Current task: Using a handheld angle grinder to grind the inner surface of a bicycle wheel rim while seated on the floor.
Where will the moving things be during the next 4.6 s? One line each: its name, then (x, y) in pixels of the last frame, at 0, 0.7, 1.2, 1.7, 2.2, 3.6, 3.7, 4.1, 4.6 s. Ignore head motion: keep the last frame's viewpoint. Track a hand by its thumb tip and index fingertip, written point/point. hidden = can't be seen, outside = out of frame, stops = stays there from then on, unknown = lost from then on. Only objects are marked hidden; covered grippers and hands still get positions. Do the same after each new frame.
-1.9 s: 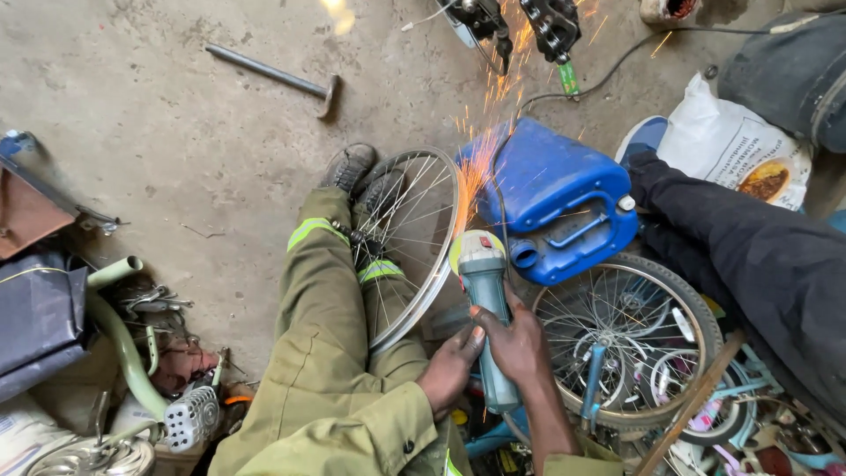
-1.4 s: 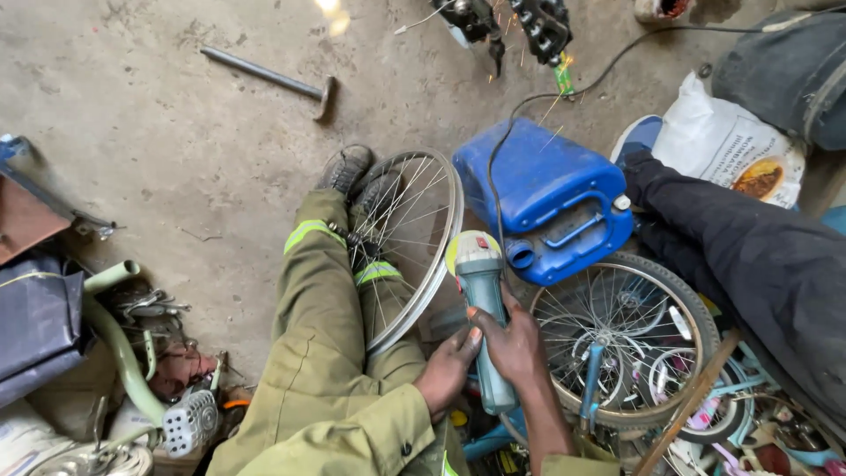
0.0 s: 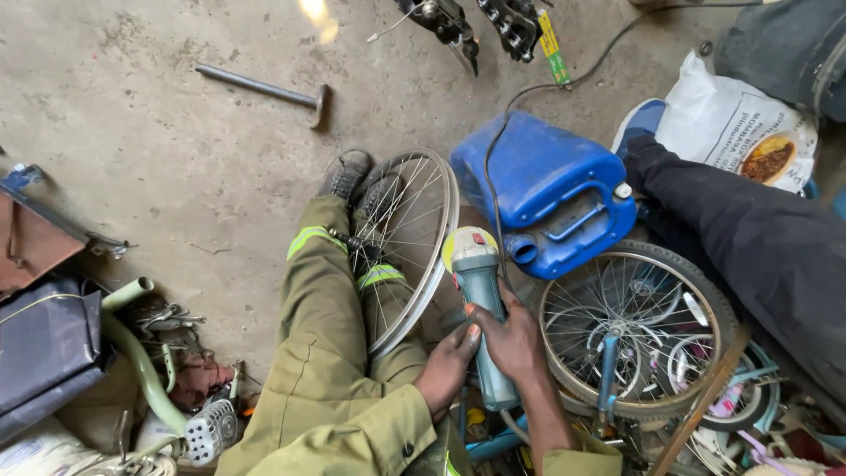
left hand: (476, 330)/(488, 326) (475, 327)/(486, 322) (474, 326)/(490, 325) (473, 314)/(473, 312) (475, 318)/(474, 317) (475, 318)/(480, 321) stops
right hand: (474, 312)/(494, 280) (474, 309)/(493, 277) (476, 310)/(490, 278) (458, 300)/(493, 273) (461, 299)/(495, 272) (459, 306)/(496, 282) (459, 305)/(497, 282) (468, 299)/(498, 280) (465, 299)/(496, 281)

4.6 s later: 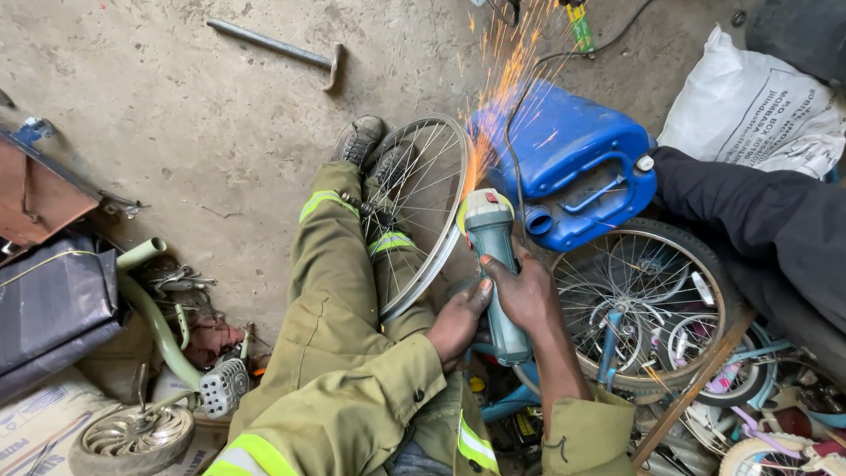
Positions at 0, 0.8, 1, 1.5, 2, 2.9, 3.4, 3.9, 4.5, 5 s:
teal angle grinder: (497, 271) (497, 271) (500, 272) (500, 270) (496, 271) (519, 298) (523, 298) (536, 294) (536, 307) (541, 296)
silver spoked bicycle wheel rim without tire: (412, 214) (412, 214) (412, 214) (412, 214) (412, 214) (412, 214) (412, 214) (413, 207) (432, 170) (419, 186)
left hand: (489, 278)/(497, 284) (489, 279)/(496, 285) (493, 279)/(496, 284) (493, 275)/(499, 279) (490, 277)/(496, 283) (509, 311)/(503, 306) (512, 333)/(503, 311) (404, 275)/(384, 291) (409, 203)/(401, 189) (402, 253)/(400, 275)
right hand: (482, 262)/(512, 246) (481, 258)/(512, 243) (482, 261)/(512, 247) (485, 260)/(514, 245) (479, 261)/(511, 245) (510, 285)/(543, 271) (512, 309)/(523, 284) (523, 310)/(541, 283) (522, 325)/(541, 297) (526, 315)/(546, 285)

